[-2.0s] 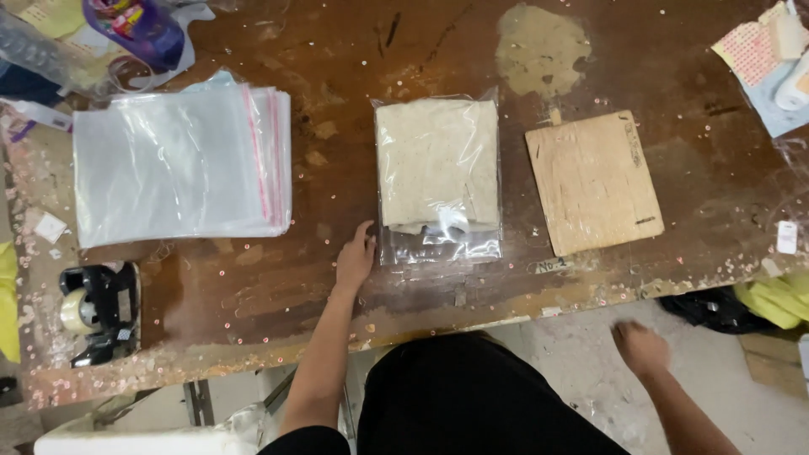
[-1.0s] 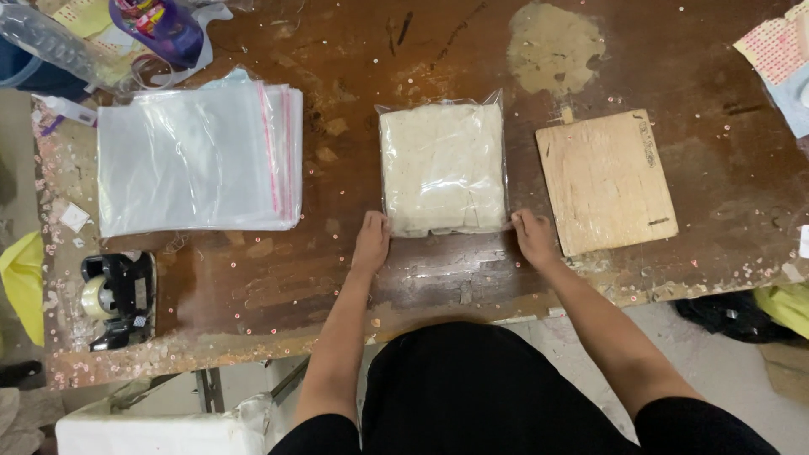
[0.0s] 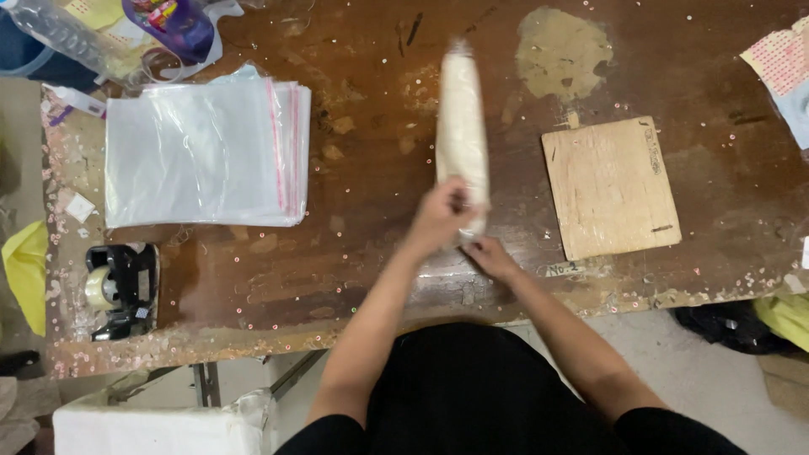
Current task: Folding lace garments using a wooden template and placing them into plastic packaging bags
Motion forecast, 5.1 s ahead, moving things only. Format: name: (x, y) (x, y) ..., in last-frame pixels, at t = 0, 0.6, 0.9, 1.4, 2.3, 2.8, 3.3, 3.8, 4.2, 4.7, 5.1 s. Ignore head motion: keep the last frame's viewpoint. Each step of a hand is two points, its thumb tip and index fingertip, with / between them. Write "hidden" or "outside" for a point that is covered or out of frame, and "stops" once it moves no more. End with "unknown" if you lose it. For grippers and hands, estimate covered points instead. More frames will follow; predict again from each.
folded cream garment in clear plastic bag: (463, 142) (473, 192) (473, 192) (473, 192) outside hidden hidden hidden hidden hidden hidden
left hand: (483, 212)/(473, 195) (495, 240)/(503, 225) (462, 191)/(466, 165) (462, 190)/(466, 165) (440, 179)/(439, 159) (464, 257)/(465, 234) (484, 309)/(501, 288) outside outside outside outside
right hand: (463, 255)/(460, 252) (464, 261)/(455, 284) (489, 193)/(499, 168) (474, 186)/(486, 165) (493, 15)/outside (499, 243)/(500, 215) (537, 381)/(561, 366) outside outside outside outside

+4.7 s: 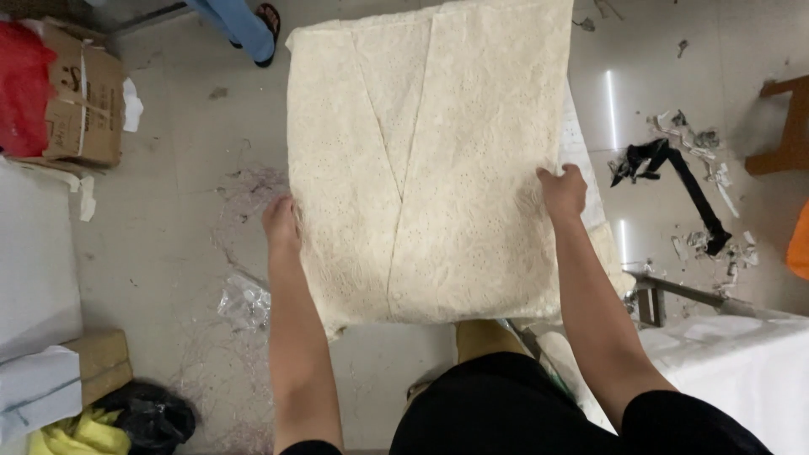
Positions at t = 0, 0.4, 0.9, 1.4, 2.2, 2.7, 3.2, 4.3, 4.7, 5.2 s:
cream lace long-sleeved garment: (427, 167) (421, 175) (268, 394) outside outside outside outside outside outside outside
left hand: (293, 201)/(295, 198) (288, 192)/(291, 197) outside outside outside outside outside outside outside outside
right hand: (540, 172)/(566, 168) (541, 159)/(561, 147) (348, 282)/(346, 269) outside outside unknown

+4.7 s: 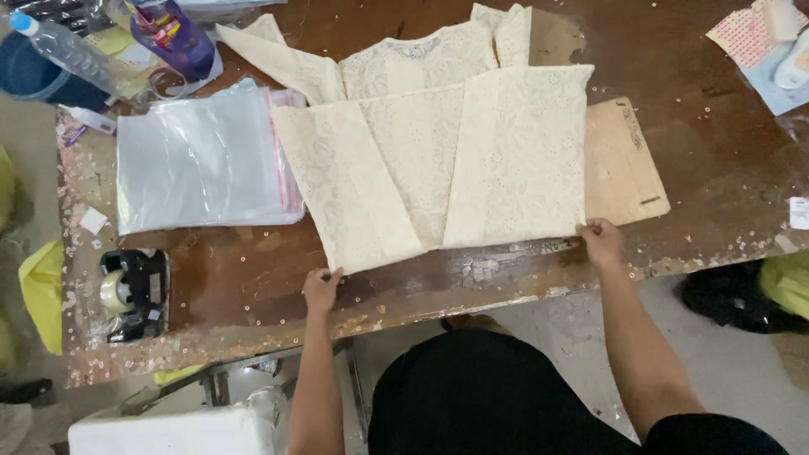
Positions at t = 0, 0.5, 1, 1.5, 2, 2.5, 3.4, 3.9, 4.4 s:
cream lace long-sleeved garment: (436, 154) (438, 171) (440, 177) stops
left hand: (341, 269)/(335, 274) (339, 278)/(325, 270) (440, 293)/(442, 268) (450, 233)/(446, 211) (443, 231)/(442, 207) (330, 265)/(324, 268) (450, 284)/(447, 263) (476, 256)/(475, 241) (478, 247)/(485, 223)
right hand: (579, 227)/(585, 224) (572, 238)/(581, 235) (461, 268)/(459, 247) (466, 171)/(467, 156) (456, 140)/(459, 124) (557, 214)/(579, 207) (443, 192)/(446, 183) (383, 134)/(376, 115) (627, 152)/(662, 157)

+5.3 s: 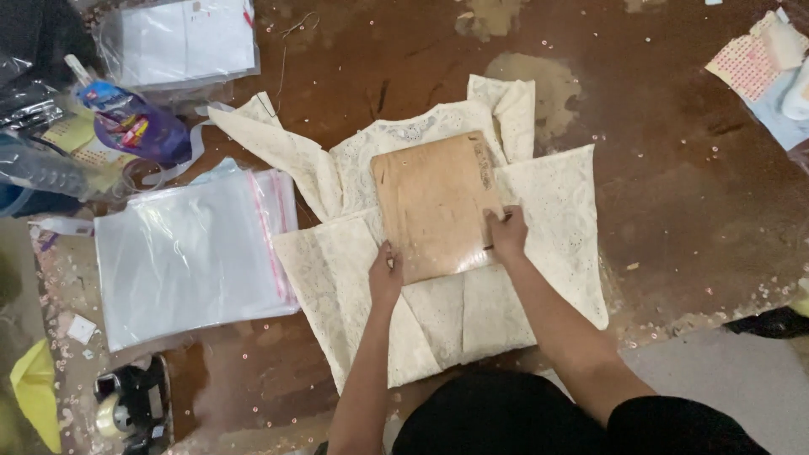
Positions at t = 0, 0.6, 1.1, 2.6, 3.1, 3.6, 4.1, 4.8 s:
cream lace long-sleeved garment: (436, 272) (436, 272) (434, 249) (465, 233) (466, 240) (477, 227) (491, 226) (488, 232)
rectangular wooden template board: (439, 207) (419, 163) (427, 155) stops
left hand: (396, 253)/(386, 242) (380, 215)/(368, 198) (347, 369)/(339, 358) (456, 332)/(454, 324) (398, 323)/(378, 309) (451, 321)/(441, 286) (477, 320)/(472, 297) (450, 375)/(435, 347)
right hand: (488, 211)/(502, 210) (425, 223)/(424, 204) (419, 241)/(417, 218) (453, 232)/(467, 217) (321, 221)/(330, 203) (396, 173)/(397, 170) (441, 222)/(444, 216) (479, 335)/(482, 332)

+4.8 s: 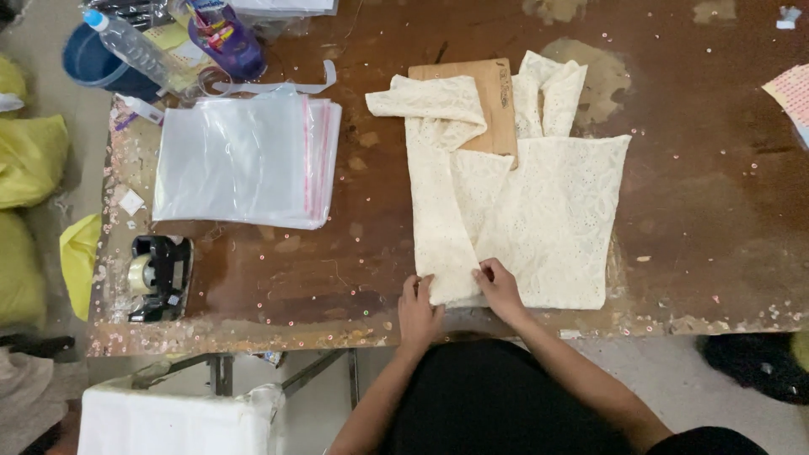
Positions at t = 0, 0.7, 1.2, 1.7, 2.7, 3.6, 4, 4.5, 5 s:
cream lace long-sleeved garment: (506, 196) (505, 198) (507, 195) (499, 181) (515, 199) (528, 209) (510, 205) (508, 206) (516, 203)
left hand: (439, 307)/(431, 277) (432, 319)/(429, 308) (476, 278)/(472, 257) (465, 265)/(464, 241) (475, 279)/(474, 256) (478, 300)/(470, 278) (456, 314)/(455, 301) (462, 278)/(461, 276) (611, 265)/(625, 269)
right hand: (474, 272)/(478, 273) (473, 295)/(479, 290) (472, 265)/(474, 265) (375, 109)/(369, 97) (618, 159)/(628, 150) (511, 258)/(498, 259) (453, 296)/(432, 275) (512, 260)/(505, 244) (634, 162)/(638, 157)

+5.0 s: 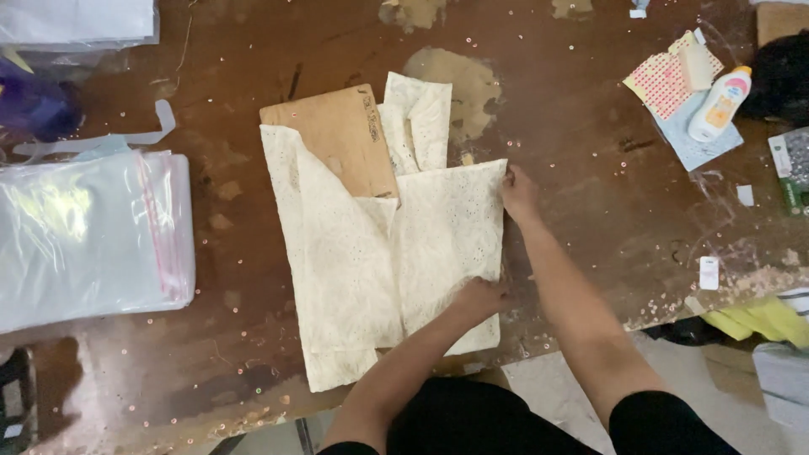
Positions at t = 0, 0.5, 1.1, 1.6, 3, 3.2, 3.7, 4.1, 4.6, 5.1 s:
cream lace long-sleeved garment: (394, 240) (359, 242) (336, 253) (358, 243) (356, 236) (361, 239) (353, 238) (353, 244) (333, 246) (320, 265)
left hand: (491, 300)/(505, 302) (413, 348)/(413, 336) (334, 367)/(340, 344) (366, 348)/(372, 339) (384, 330)/(382, 327) (373, 317)/(372, 322) (369, 317)/(370, 321) (374, 329)/(374, 326) (366, 375)/(354, 374) (351, 382)/(348, 377)
right hand: (506, 180)/(512, 171) (383, 181)/(391, 166) (273, 267)/(274, 243) (495, 235)/(516, 220) (536, 223)/(534, 218) (439, 275)/(435, 281) (610, 232)/(607, 237) (474, 192)/(495, 194) (381, 144)/(386, 135) (308, 284)/(305, 263)

